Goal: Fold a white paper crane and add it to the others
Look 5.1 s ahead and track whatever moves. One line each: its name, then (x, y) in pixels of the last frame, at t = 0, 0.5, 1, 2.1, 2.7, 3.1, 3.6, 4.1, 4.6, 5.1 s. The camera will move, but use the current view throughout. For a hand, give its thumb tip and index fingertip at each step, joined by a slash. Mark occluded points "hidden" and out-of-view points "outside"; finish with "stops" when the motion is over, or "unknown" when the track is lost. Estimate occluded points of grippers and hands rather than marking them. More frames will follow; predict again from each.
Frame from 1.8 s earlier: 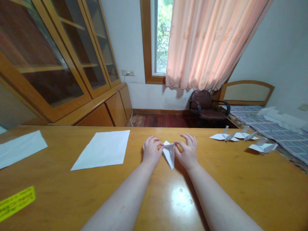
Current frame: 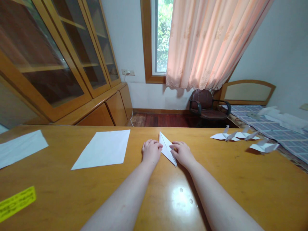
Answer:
left hand: (161, 148)/(163, 148) (167, 153)/(166, 144) (169, 155)/(168, 144) (163, 151)/(162, 141) (163, 150)/(164, 145) (163, 149)/(163, 141) (162, 146)/(161, 138) (167, 147)/(166, 135) (165, 144)/(159, 132) (163, 144)/(158, 135)
right hand: (172, 150)/(169, 147) (171, 151)/(166, 146) (170, 153)/(166, 145) (168, 159)/(166, 148) (170, 152)/(169, 147) (171, 151)/(170, 149) (173, 147)/(169, 146) (168, 154)/(167, 146) (173, 144)/(170, 145) (173, 143)/(173, 144)

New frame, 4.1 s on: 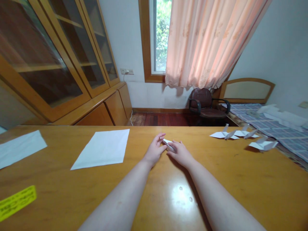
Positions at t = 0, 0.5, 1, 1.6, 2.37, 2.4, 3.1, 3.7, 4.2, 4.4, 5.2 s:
partly folded white paper crane: (169, 145) (168, 142) (167, 145) (170, 152) (168, 154) (168, 154) (165, 152) (165, 144) (165, 143) (166, 143) (170, 150)
left hand: (166, 146)/(165, 134) (165, 143)/(158, 131) (162, 143)/(157, 135) (170, 156)/(170, 142) (170, 149)/(169, 143) (170, 149)/(169, 143) (161, 147)/(164, 141) (161, 148)/(165, 144) (163, 148)/(166, 143) (164, 148)/(166, 144) (163, 151)/(166, 143)
right hand: (167, 153)/(166, 145) (172, 143)/(169, 144) (173, 142)/(172, 143) (174, 148)/(173, 146) (170, 148)/(168, 145) (170, 147)/(168, 145) (173, 151)/(167, 152) (168, 157)/(167, 144) (168, 158)/(165, 146) (170, 153)/(167, 146) (177, 149)/(172, 146)

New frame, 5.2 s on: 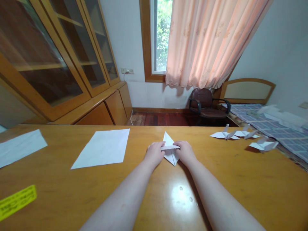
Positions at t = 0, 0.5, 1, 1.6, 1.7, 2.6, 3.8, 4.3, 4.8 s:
left hand: (163, 151)/(166, 143) (164, 147)/(164, 146) (158, 143)/(160, 137) (164, 146)/(166, 140) (165, 147)/(167, 141) (165, 150)/(163, 152) (164, 150)/(161, 151) stops
right hand: (177, 148)/(173, 146) (175, 146)/(174, 148) (176, 145)/(177, 149) (177, 145)/(178, 149) (176, 145)/(177, 149) (175, 145)/(175, 150) (170, 150)/(174, 146) (175, 143)/(177, 149) (175, 145)/(173, 146)

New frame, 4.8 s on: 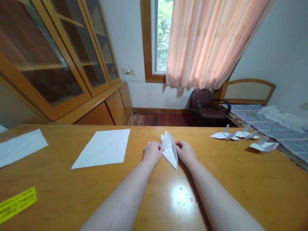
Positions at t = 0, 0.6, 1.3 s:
right hand: (175, 146)/(173, 147) (173, 148)/(175, 149) (169, 152)/(174, 150)

